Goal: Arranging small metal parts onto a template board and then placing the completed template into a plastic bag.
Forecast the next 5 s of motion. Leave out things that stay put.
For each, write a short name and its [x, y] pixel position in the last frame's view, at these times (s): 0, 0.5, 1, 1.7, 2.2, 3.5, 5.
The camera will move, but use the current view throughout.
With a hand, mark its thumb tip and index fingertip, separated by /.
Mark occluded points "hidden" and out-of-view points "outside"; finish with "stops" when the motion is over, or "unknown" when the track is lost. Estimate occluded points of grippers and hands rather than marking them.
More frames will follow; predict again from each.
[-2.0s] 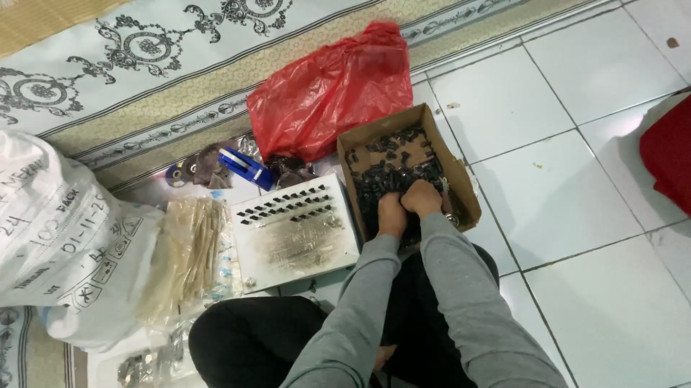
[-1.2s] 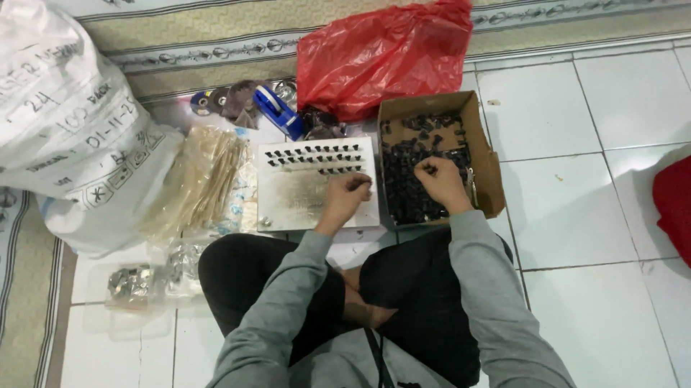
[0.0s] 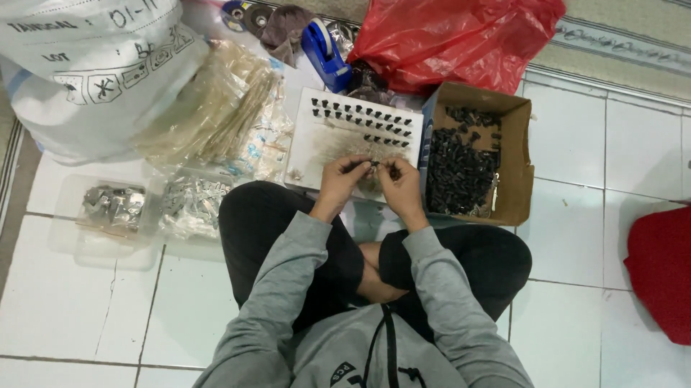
small black metal part: [374, 163] [376, 166] [377, 168] [354, 142] hidden [361, 137] [361, 137]
left hand: [371, 165]/[372, 159] [372, 169]/[374, 162] [374, 172]/[377, 165] [346, 148]/[348, 138] [349, 150]/[342, 128] [440, 190]/[444, 183] [451, 184]/[455, 179]
right hand: [383, 165]/[379, 168] [381, 172]/[379, 174] [384, 171]/[380, 174] [359, 145]/[360, 142] [349, 127]/[352, 125] [464, 195]/[467, 192] [464, 190]/[456, 192]

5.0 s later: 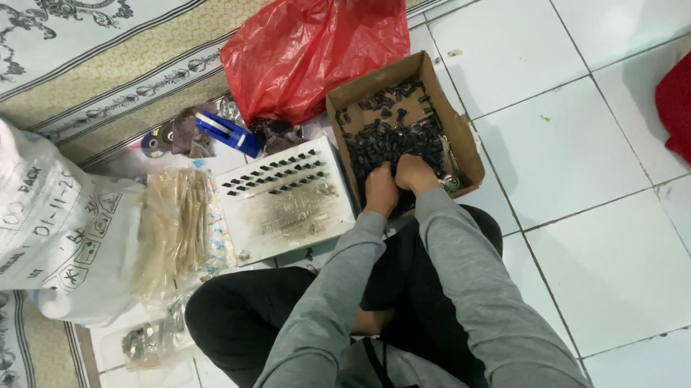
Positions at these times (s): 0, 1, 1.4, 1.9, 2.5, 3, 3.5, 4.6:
small black metal part: hidden [382, 173] [390, 169] hidden hidden [318, 198] [279, 205] [274, 203]
left hand: [386, 178]/[390, 169] [386, 172]/[385, 169] [387, 164]/[387, 165] [389, 170]/[388, 168] [384, 176]/[385, 173] [317, 201]/[322, 197] [267, 214]/[274, 206] [261, 216]/[264, 205]
right hand: [408, 172]/[406, 175] [402, 165]/[402, 172] [390, 163]/[400, 167] [398, 162]/[404, 166] [402, 156]/[406, 163] [375, 166]/[374, 167] [285, 205]/[284, 209] [273, 207]/[282, 202]

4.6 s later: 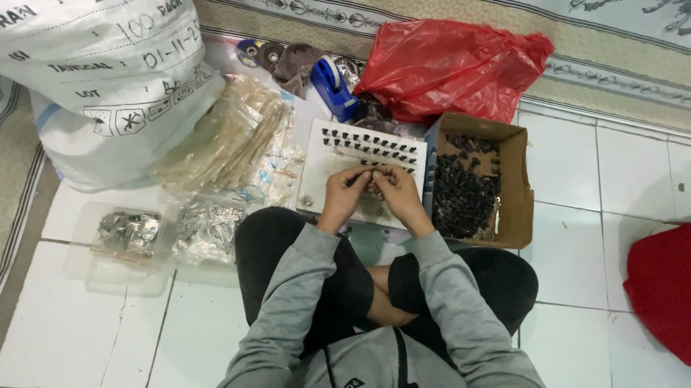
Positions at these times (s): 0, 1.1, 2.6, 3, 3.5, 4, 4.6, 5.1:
small black metal part: [374, 171] hidden [346, 160] stops
left hand: [368, 175]/[372, 168] [354, 179]/[345, 158] [459, 214]/[461, 211] [443, 214]/[443, 213] [446, 222]/[442, 224] [453, 221]/[454, 216] [458, 205]/[458, 200] [435, 208]/[435, 211]
right hand: [375, 174]/[375, 175] [355, 157]/[355, 154] [460, 223]/[456, 216] [467, 216]/[462, 218] [469, 213]/[464, 222] [465, 214]/[460, 217] [460, 203]/[457, 208] [460, 207]/[459, 214]

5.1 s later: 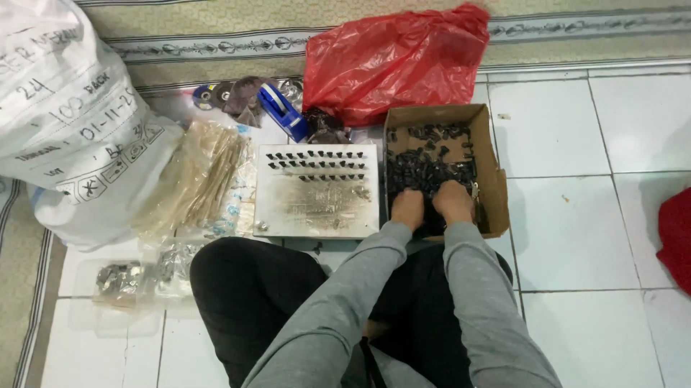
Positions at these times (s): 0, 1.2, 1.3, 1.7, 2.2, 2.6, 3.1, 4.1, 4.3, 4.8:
left hand: [412, 202]/[413, 204] [298, 179]/[301, 172] [298, 180]/[301, 173] [299, 182]/[300, 175] [299, 181]/[300, 175] [302, 182]/[304, 174] [303, 178]/[304, 171] [287, 194]/[282, 176] [294, 194]/[286, 175] [294, 192]/[287, 174]
right hand: [442, 194]/[445, 200] [320, 177]/[318, 179] [316, 175]/[314, 177] [312, 174]/[310, 176] [310, 179]/[308, 182] [312, 176]/[311, 180] [315, 175]/[315, 176] [297, 172]/[297, 167] stops

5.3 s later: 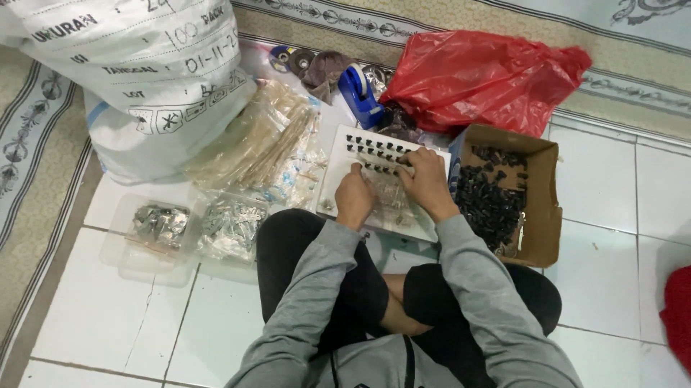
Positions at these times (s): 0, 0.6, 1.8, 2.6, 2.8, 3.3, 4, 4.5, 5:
small black metal part: hidden hidden hidden hidden hidden [456, 204] [369, 159] [365, 151] [364, 155]
left hand: [365, 182]/[358, 169] [480, 226]/[480, 221] [493, 215]/[497, 207] [478, 224]/[482, 218] [483, 223]/[485, 218] [447, 208]/[453, 204] [354, 160]/[360, 154] stops
right hand: [398, 170]/[401, 164] [493, 232]/[498, 227] [498, 218]/[492, 216] [489, 220]/[484, 223] [493, 220]/[488, 222] [493, 210]/[494, 204] [381, 163]/[383, 155] [371, 155]/[373, 149] [369, 161]/[370, 155]

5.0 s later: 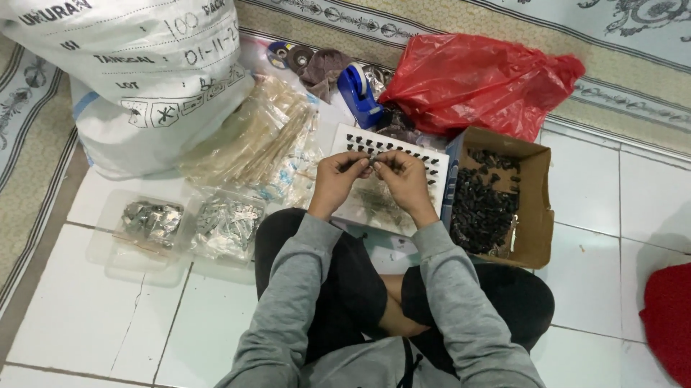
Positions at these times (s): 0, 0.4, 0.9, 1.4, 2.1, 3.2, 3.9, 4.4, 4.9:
small black metal part: [371, 160] [370, 156] [373, 152] [369, 147] [358, 157] [371, 165] stops
left hand: [365, 161]/[367, 156] [363, 159]/[366, 153] [365, 158]/[368, 150] [341, 167]/[338, 153] [355, 181]/[349, 160] [463, 236]/[469, 205] [477, 221]/[479, 219] [473, 223]/[474, 226] [470, 216]/[469, 213]
right hand: [376, 165]/[377, 159] [376, 162]/[377, 154] [377, 155]/[375, 154] [371, 154]/[371, 147] [361, 161]/[363, 157] [466, 211]/[474, 192] [480, 231]/[479, 220] [491, 227]/[486, 232] [489, 222]/[481, 229]

